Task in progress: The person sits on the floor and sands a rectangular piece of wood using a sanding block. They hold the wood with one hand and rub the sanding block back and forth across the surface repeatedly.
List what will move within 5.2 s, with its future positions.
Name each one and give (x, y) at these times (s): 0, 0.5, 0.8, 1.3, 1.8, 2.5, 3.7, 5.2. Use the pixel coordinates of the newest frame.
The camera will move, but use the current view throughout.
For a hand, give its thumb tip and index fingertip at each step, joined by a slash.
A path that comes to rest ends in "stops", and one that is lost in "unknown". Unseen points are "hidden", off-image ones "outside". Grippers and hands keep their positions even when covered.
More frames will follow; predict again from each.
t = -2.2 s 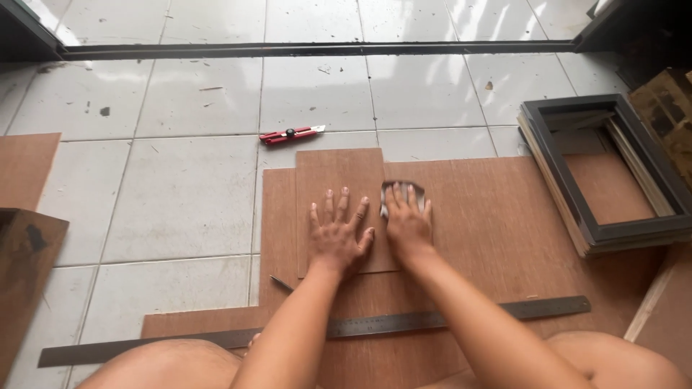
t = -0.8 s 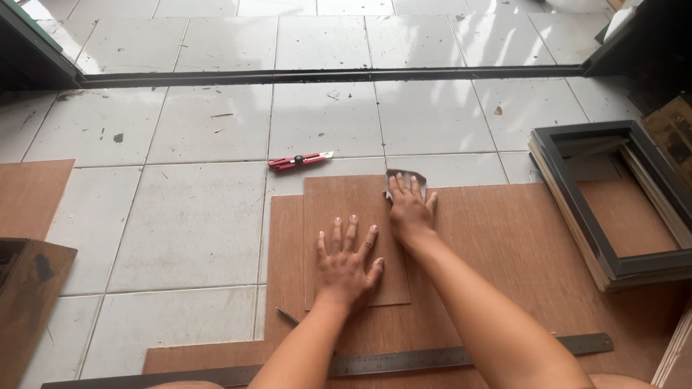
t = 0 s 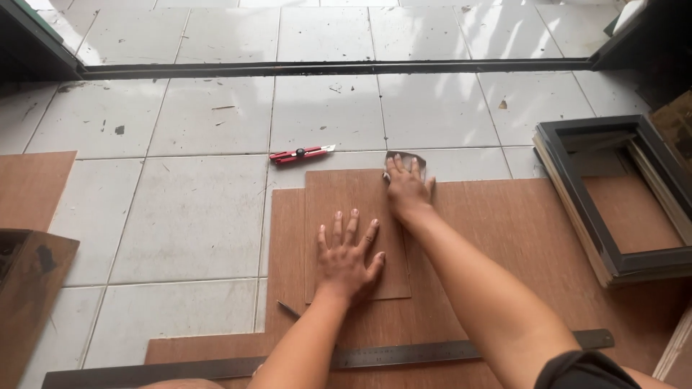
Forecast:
small rectangular plywood panel: (354, 233) (355, 236) (356, 241) (365, 245) (377, 240) (340, 244) (333, 246) (331, 246)
folded sandpaper: (404, 169) (429, 282) (463, 280) (475, 259) (475, 265) (452, 250) (417, 223) (412, 215)
left hand: (382, 255)/(377, 222) (385, 257)/(378, 226) (388, 271)/(374, 240) (392, 327)/(397, 279) (413, 266)/(392, 234) (386, 269)/(379, 238) (388, 264)/(379, 227) (385, 263)/(378, 227)
right hand: (394, 177)/(390, 160) (421, 307)/(410, 277) (471, 295)/(457, 310) (487, 258)/(464, 272) (489, 262)/(467, 267) (445, 264)/(445, 241) (396, 237)/(398, 210) (394, 237)/(394, 209)

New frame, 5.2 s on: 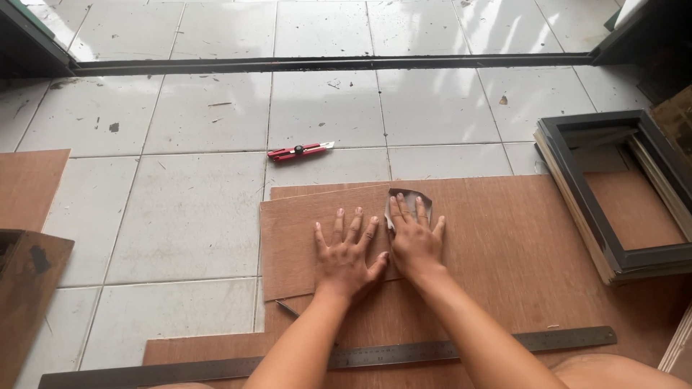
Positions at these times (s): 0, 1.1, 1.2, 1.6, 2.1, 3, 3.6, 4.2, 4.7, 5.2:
folded sandpaper: (410, 209) (430, 263) (428, 254) (434, 276) (433, 279) (404, 189) (423, 248) (415, 227) (403, 195) (418, 253)
right hand: (392, 231)/(392, 202) (419, 285)/(412, 252) (417, 278)/(410, 245) (425, 304)/(415, 270) (423, 305)/(414, 269) (391, 199)/(386, 180) (411, 269)/(403, 240) (404, 251)/(396, 222) (391, 208)/(384, 187) (409, 280)/(400, 247)

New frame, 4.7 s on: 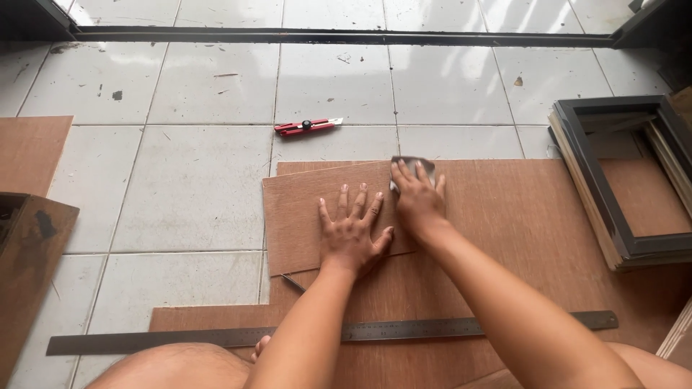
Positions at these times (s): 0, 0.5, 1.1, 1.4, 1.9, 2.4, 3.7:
folded sandpaper: (412, 175) (425, 233) (408, 169) (427, 243) (406, 175) (414, 203) (425, 234)
right hand: (399, 188)/(393, 166) (415, 260)/(406, 226) (396, 187)/(391, 163) (419, 273)/(409, 238) (391, 194)/(388, 167) (402, 225)/(394, 195) (415, 259)/(403, 223)

